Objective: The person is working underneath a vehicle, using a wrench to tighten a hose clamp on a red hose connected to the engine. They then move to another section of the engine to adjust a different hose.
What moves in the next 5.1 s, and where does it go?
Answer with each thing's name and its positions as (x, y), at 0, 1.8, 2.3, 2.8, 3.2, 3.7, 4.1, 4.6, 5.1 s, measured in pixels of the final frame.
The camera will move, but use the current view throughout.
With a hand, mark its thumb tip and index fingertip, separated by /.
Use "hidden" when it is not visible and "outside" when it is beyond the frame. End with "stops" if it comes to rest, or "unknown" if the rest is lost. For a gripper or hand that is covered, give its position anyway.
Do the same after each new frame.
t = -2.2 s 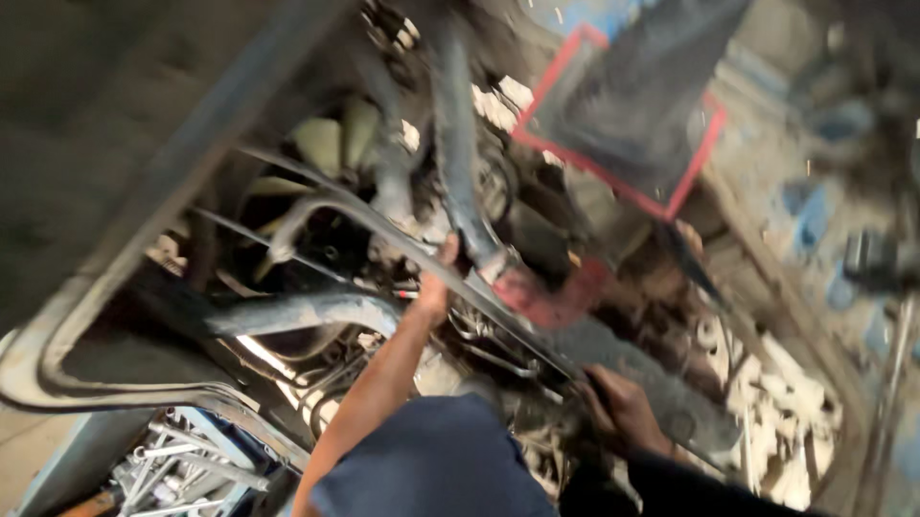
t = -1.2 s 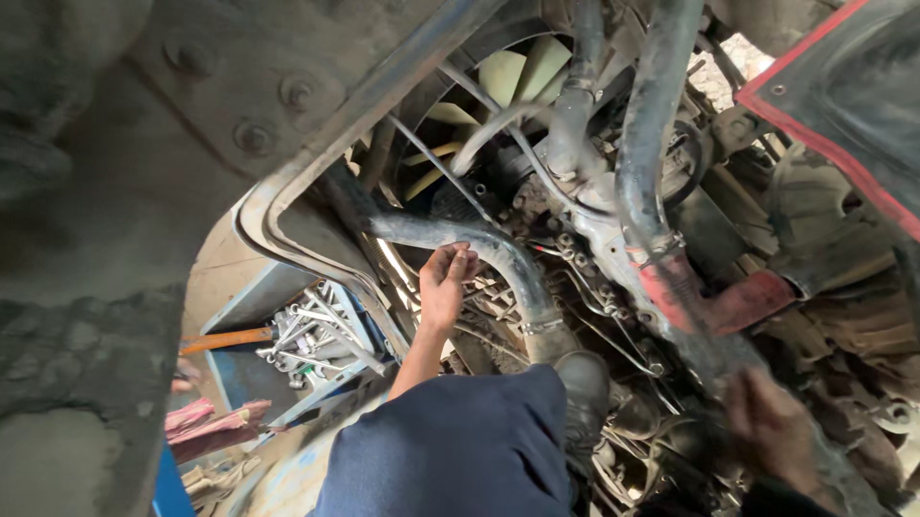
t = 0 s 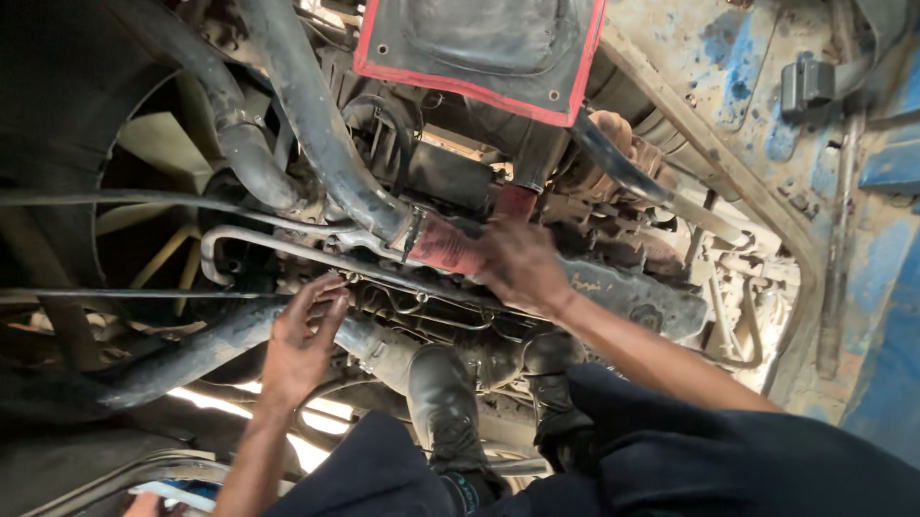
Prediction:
red elbow hose: (471, 254) (471, 254) (505, 246) (504, 261) (504, 270) (504, 270) (502, 265) (508, 263) (505, 249)
metal hose clamp: hidden hidden (598, 233) (576, 214) (525, 215) (521, 215) (523, 214) (515, 242) (510, 228)
left hand: (344, 300)/(342, 281) (340, 297)/(328, 264) (500, 280)/(485, 235) (489, 304)/(471, 257) (486, 310)/(470, 266) (492, 309)/(475, 258) (492, 305)/(477, 259) (498, 289)/(489, 249) (497, 272)/(487, 238)
right hand: (488, 271)/(496, 229) (856, 54)/(887, 26) (604, 255)/(607, 241) (579, 232)/(598, 209) (544, 229)/(538, 208) (534, 217)/(541, 193) (534, 204)/(522, 204) (525, 232)/(521, 244) (520, 223)/(518, 240)

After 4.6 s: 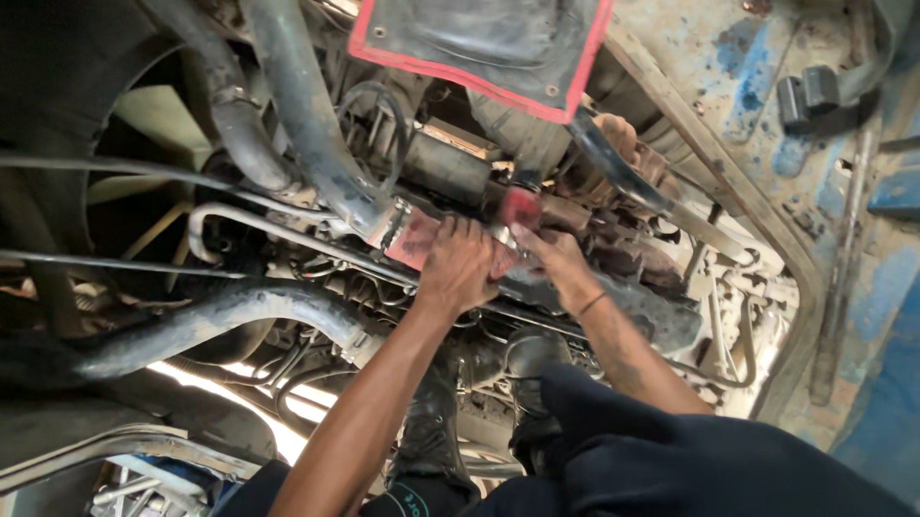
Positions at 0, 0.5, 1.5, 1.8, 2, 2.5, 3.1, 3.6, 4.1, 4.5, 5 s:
red elbow hose: (499, 258) (499, 243) (493, 248) (488, 250) (495, 241) (462, 254) (464, 245) (473, 242) (468, 248) (470, 239) (477, 238)
metal hose clamp: (507, 237) (506, 222) (524, 210) stops
left hand: (487, 284)/(480, 242) (488, 268)/(480, 231) (493, 262)/(481, 230) (494, 267)/(482, 234) (486, 256)/(480, 215) (426, 266)/(443, 214) (430, 261)/(443, 211) (445, 253)/(461, 198) (447, 247)/(460, 198) (444, 242)/(453, 205) (461, 223)/(471, 199)
right hand: (518, 228)/(514, 239) (515, 218)/(513, 235) (490, 245)/(494, 251) (495, 243)/(489, 253) (502, 236)/(488, 242) (481, 232)/(479, 236) (484, 224)/(486, 234) (502, 203)/(502, 216) (498, 211)/(493, 224) (493, 208)/(491, 218) (489, 225)/(474, 235)

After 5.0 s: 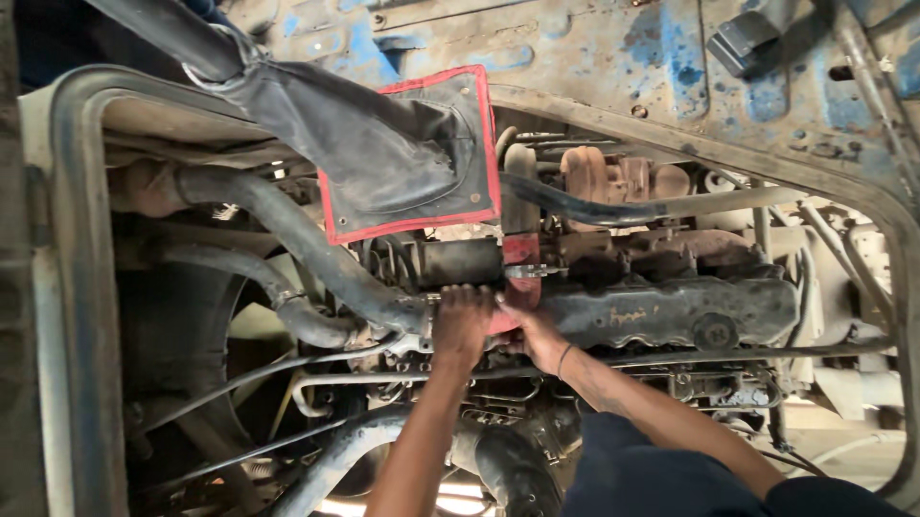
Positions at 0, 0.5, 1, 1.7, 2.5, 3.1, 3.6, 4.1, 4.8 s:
red elbow hose: (505, 316) (508, 317) (474, 318) (481, 315) (520, 316) (520, 316) (520, 316) (520, 316) (529, 306)
metal hose clamp: (525, 271) (525, 271) (526, 272) (527, 250) (514, 249) hidden hidden hidden (539, 248)
small silver wrench: hidden hidden hidden hidden hidden outside outside (552, 261) (565, 254)
left hand: (482, 313)/(481, 290) (480, 321)/(484, 297) (539, 277)/(510, 288) (531, 247)/(511, 253) (493, 288)/(481, 261) outside outside (542, 294)/(558, 292) (539, 241)/(523, 243)
right hand: (505, 304)/(500, 315) (501, 298)/(501, 306) (570, 267)/(551, 280) (547, 246)/(546, 259) (579, 277)/(577, 269) (422, 481)/(409, 468) outside (607, 234)/(618, 221) (578, 258)/(570, 250)

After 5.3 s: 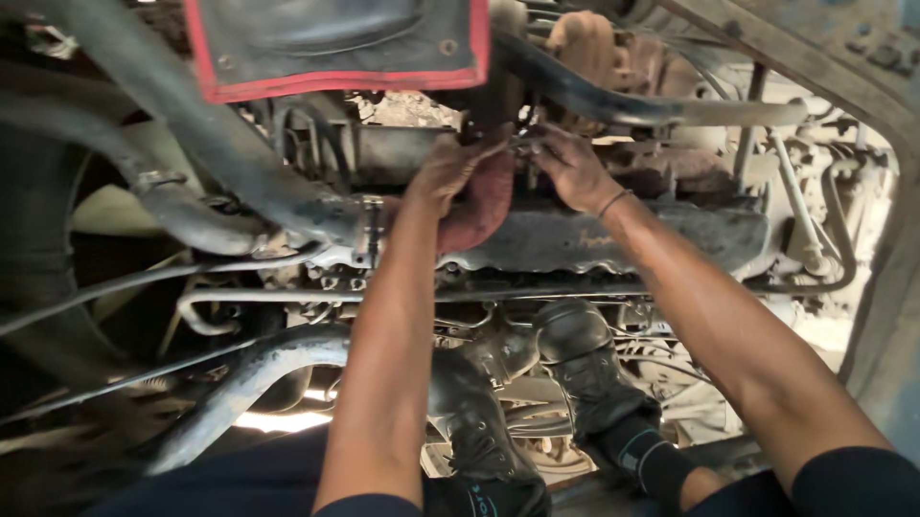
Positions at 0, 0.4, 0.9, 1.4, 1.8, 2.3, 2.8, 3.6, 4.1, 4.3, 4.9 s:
small silver wrench: (535, 148) (532, 155) (493, 179) (536, 144) (538, 149) (542, 149) (516, 176) (517, 175) (537, 145) (523, 178) (524, 173)
left hand: (509, 137)/(501, 135) (509, 136)/(500, 132) (510, 135)/(495, 131) (509, 129)/(510, 129) (507, 129)/(503, 131) (507, 129)/(506, 130) (503, 130)/(507, 135) (497, 135)/(483, 125) (508, 130)/(505, 132) (495, 141)/(490, 145) (502, 132)/(503, 133)
right hand: (535, 152)/(526, 142) (529, 155)/(521, 164) (509, 185)/(500, 198) (534, 148)/(529, 140) (529, 147)/(522, 146) (540, 143)/(541, 129) (519, 164)/(515, 177) (524, 160)/(517, 180) (529, 144)/(524, 137) (523, 169)/(509, 181) (529, 153)/(516, 160)

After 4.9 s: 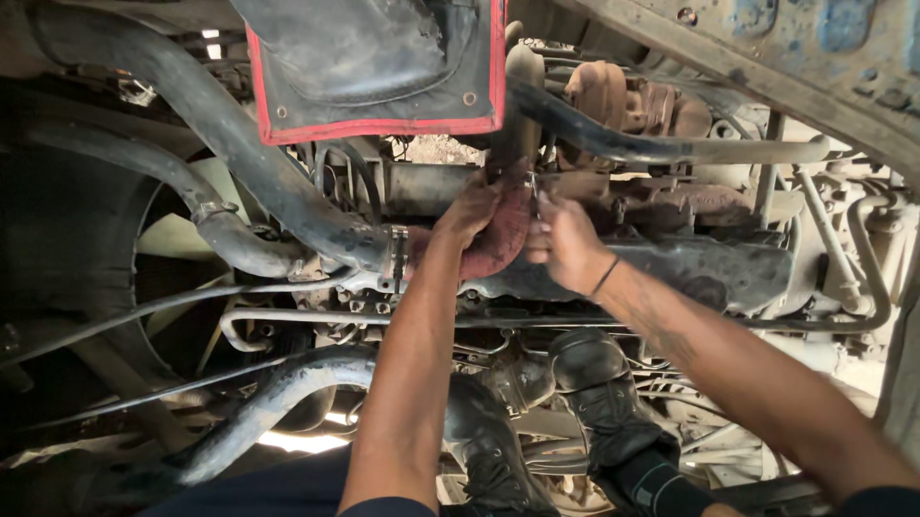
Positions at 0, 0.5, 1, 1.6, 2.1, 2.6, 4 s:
small silver wrench: (539, 204) (550, 174) (551, 186) (540, 197) (550, 174) (556, 198) (550, 199)
right hand: (543, 185)/(532, 192) (548, 183)/(544, 165) (548, 186)/(544, 183) (541, 185)/(534, 200) (545, 190)/(543, 175) (551, 197)/(548, 188) (551, 200)/(551, 199)

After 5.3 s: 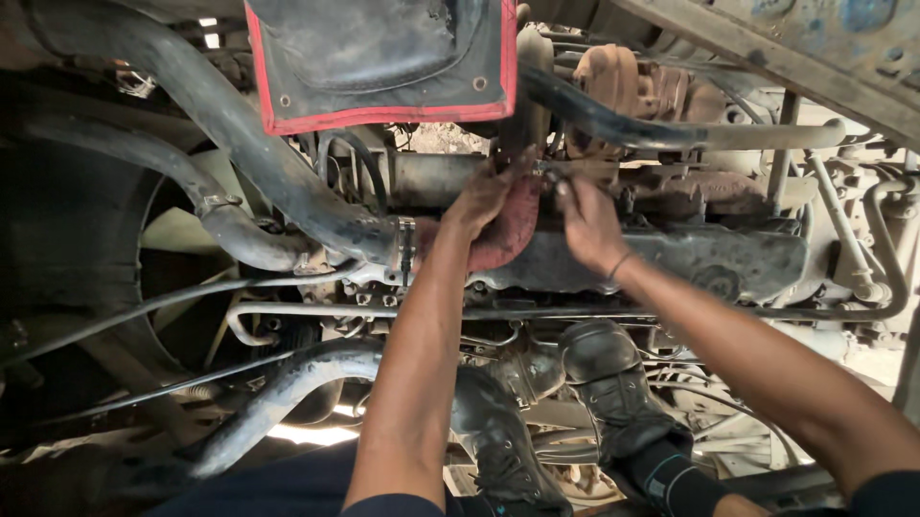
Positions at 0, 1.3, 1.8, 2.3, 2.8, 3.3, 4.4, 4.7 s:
red elbow hose: (506, 238) (508, 238) (506, 241) (508, 241) (507, 241) (503, 240) (508, 242) (490, 254)
small silver wrench: (561, 187) (557, 169) (549, 202) (556, 172) (558, 172) (549, 194) (558, 169) (506, 237)
left hand: (530, 158)/(533, 155) (532, 155)/(532, 159) (528, 153)/(532, 157) (531, 160)/(531, 161) (530, 157)/(527, 158) (526, 159)/(527, 162) (529, 160)/(533, 161) (526, 166)/(515, 168)
right hand: (561, 189)/(562, 196) (559, 178)/(557, 164) (552, 197)/(546, 216) (549, 178)/(548, 174) (559, 184)/(561, 185) (545, 209)/(533, 217) (553, 183)/(557, 180) (520, 221)/(517, 226)

